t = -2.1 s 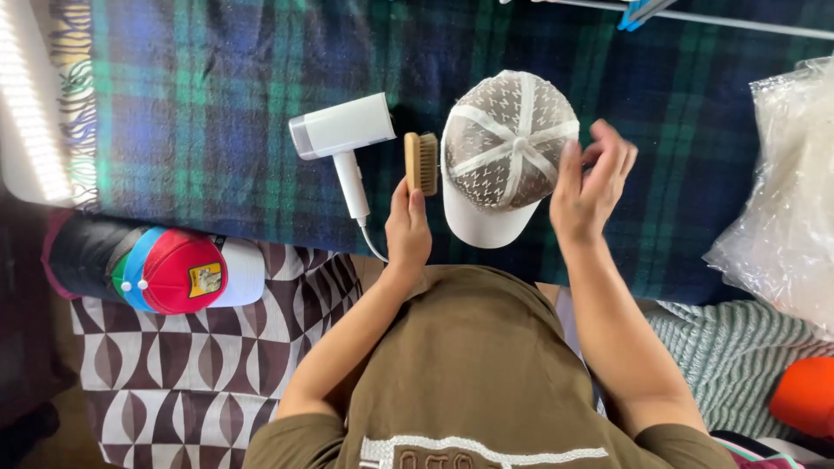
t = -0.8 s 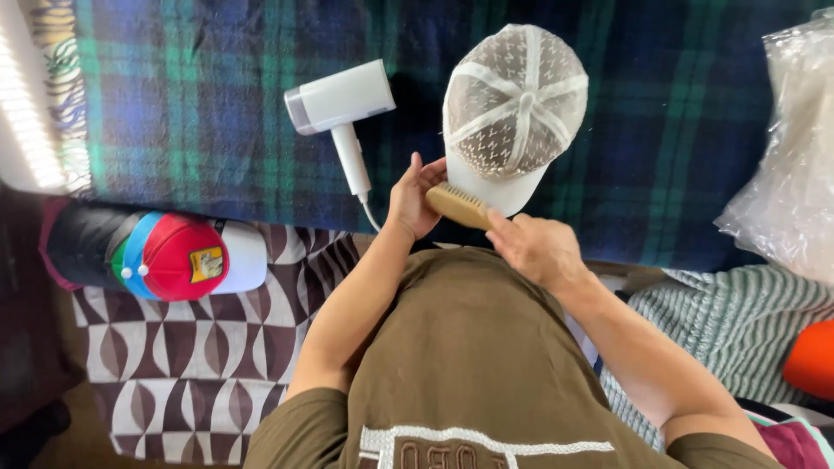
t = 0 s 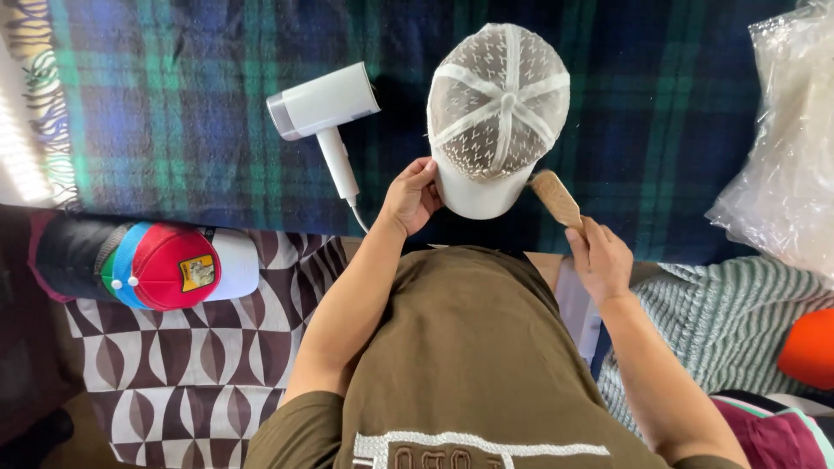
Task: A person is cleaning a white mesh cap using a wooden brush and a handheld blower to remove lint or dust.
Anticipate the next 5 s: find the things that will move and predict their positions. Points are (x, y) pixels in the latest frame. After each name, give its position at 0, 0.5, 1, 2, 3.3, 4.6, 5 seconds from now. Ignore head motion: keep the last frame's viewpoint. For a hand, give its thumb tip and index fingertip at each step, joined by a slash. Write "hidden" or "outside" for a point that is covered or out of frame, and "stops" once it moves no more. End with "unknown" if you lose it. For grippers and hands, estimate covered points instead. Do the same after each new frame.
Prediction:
wooden brush: (556, 199) (582, 184) (494, 206) (565, 141) (529, 8) (586, 83) (560, 18)
left hand: (433, 163)/(438, 164) (432, 163)/(437, 164) (433, 163)/(438, 165) (437, 66)/(437, 37) (450, 62)/(453, 40) stops
right hand: (565, 234)/(576, 221) (592, 216)/(599, 221) (509, 229)/(523, 223) (568, 178)/(542, 196) (593, 45)/(587, 64) (611, 117)/(592, 131) (598, 64)/(595, 67)

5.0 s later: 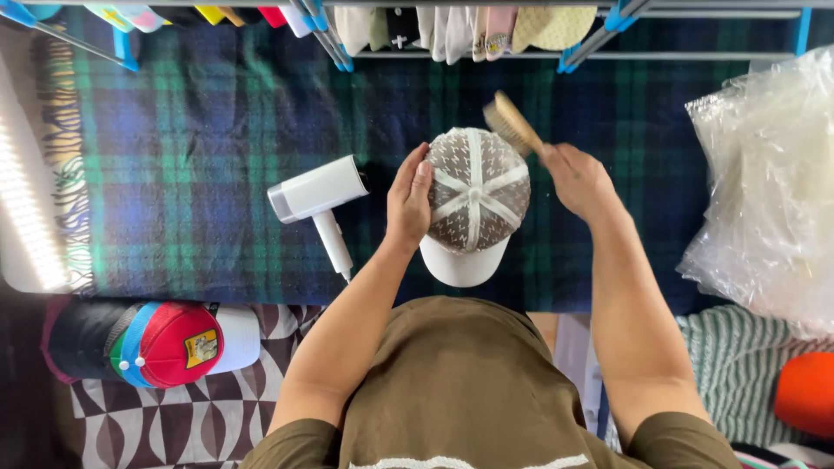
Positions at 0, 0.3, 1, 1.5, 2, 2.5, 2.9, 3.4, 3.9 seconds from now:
wooden brush: (513, 125) (527, 143) (553, 193) (508, 127) (509, 103) (531, 156) (532, 227) (591, 215) (430, 157)
left hand: (424, 165)/(425, 145) (424, 167)/(426, 147) (424, 165)/(423, 146) (423, 169)/(393, 142) (422, 172)/(387, 143) (420, 170)/(399, 143) (424, 169)/(425, 152) (422, 201)/(431, 188) (424, 197)/(412, 180)
right hand: (549, 161)/(549, 161) (563, 183)/(557, 182) (566, 231)/(557, 239) (542, 116)/(550, 137) (543, 96)/(558, 113) (563, 187)/(548, 208) (545, 261)/(531, 275) (577, 264)/(573, 266) (496, 234)/(501, 220)

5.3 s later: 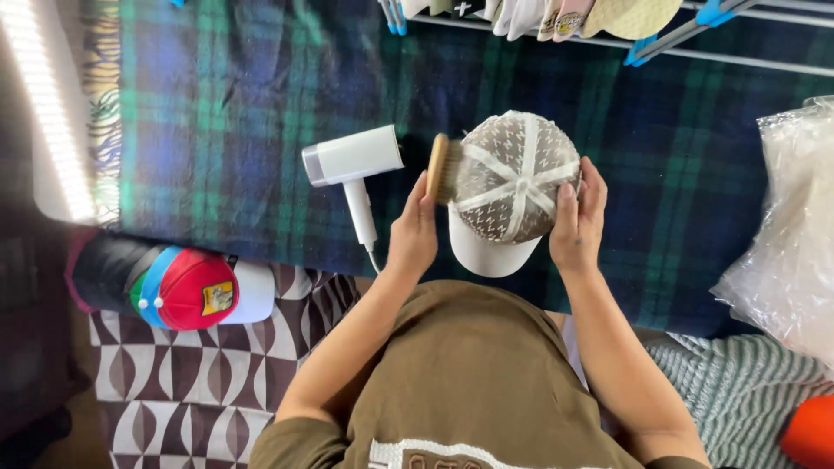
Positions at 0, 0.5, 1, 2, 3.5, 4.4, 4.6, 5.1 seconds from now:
wooden brush: (442, 169) (427, 186) (463, 196) (444, 140) (433, 179) (482, 115) (499, 98) (443, 154)
left hand: (429, 199)/(425, 172) (417, 209)/(411, 192) (445, 228)/(440, 193) (424, 151)/(424, 138) (420, 212)/(415, 187) (455, 126)/(459, 121) (473, 101)/(472, 97) (426, 175)/(422, 159)
right hand: (569, 189)/(586, 161) (565, 190)/(583, 162) (570, 186)/(585, 160) (568, 188)/(586, 158) (585, 168)/(575, 146) stops

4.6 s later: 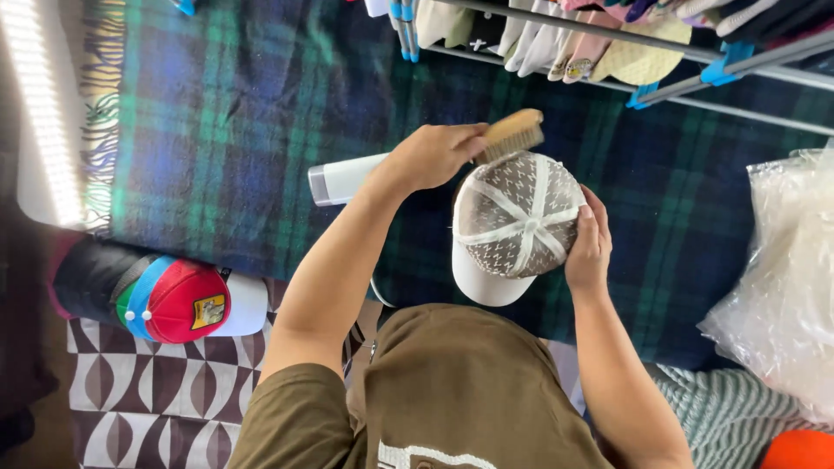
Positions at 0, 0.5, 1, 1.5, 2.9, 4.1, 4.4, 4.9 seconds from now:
wooden brush: (511, 135) (452, 184) (425, 214) (517, 211) (593, 233) (474, 275) (455, 283) (466, 286)
white mesh cap: (516, 225) (518, 228) (519, 231) (523, 228) (516, 227) (523, 208) (517, 205) (518, 216)
left hand: (486, 138)/(483, 130) (435, 205)/(430, 187) (435, 255)/(428, 243) (499, 255)/(478, 214) (460, 243)/(453, 210) (438, 226)/(458, 241) (427, 231)/(456, 240) (414, 235)/(451, 251)
right hand: (586, 206)/(578, 186) (589, 210)/(582, 190) (539, 272)/(540, 268) (557, 232)/(552, 213) (563, 285)/(565, 275) (496, 308)/(511, 301) (476, 308)/(492, 302) (482, 324)/(497, 309)

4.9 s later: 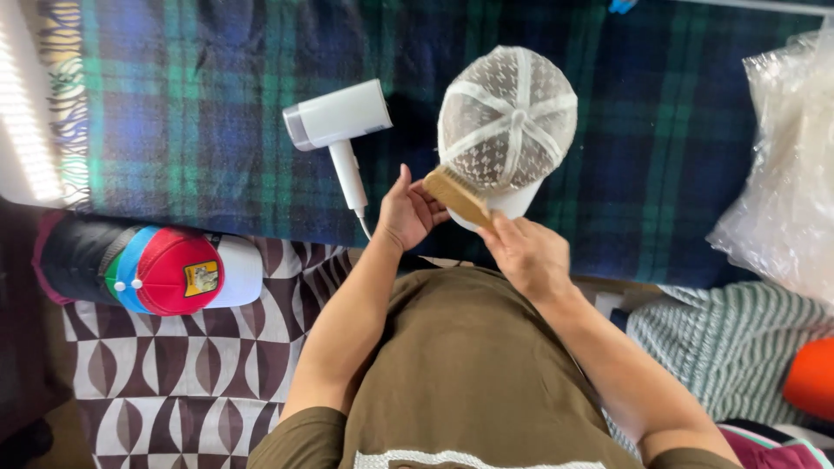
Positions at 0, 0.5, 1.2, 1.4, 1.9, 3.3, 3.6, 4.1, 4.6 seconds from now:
wooden brush: (457, 197) (446, 235) (511, 169) (507, 162) (581, 156) (491, 235) (603, 158) (512, 227) (625, 117)
left hand: (401, 165)/(442, 178) (392, 159)/(441, 170) (448, 180)/(451, 174) (442, 176)/(446, 172) stops
right hand: (479, 234)/(493, 217) (475, 256)/(491, 251) (523, 211)/(539, 206) (522, 203)/(536, 198) (558, 207)/(550, 216) (532, 225)/(527, 221) (616, 187)/(630, 182) (542, 226)/(543, 217) (614, 165)/(630, 173)

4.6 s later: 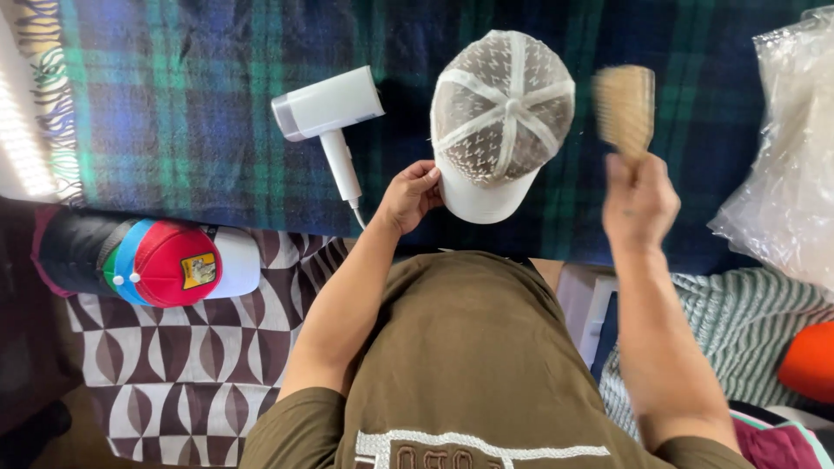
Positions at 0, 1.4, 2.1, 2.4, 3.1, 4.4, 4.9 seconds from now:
wooden brush: (625, 113) (632, 129) (641, 110) (641, 110) (641, 110) (621, 145) (511, 143)
white mesh cap: (499, 124) (500, 128) (514, 12) (516, 17) (525, 0) (487, 192) (486, 196)
brown wooden hat form: hidden hidden outside outside hidden (508, 29) (508, 29)
left hand: (438, 170)/(442, 168) (411, 121)/(410, 107) outside outside outside (418, 152)/(420, 144) (447, 137)/(455, 127)
right hand: (614, 162)/(630, 171) (598, 153)/(616, 141) outside outside outside (585, 195)/(618, 188) (528, 185)/(537, 168)

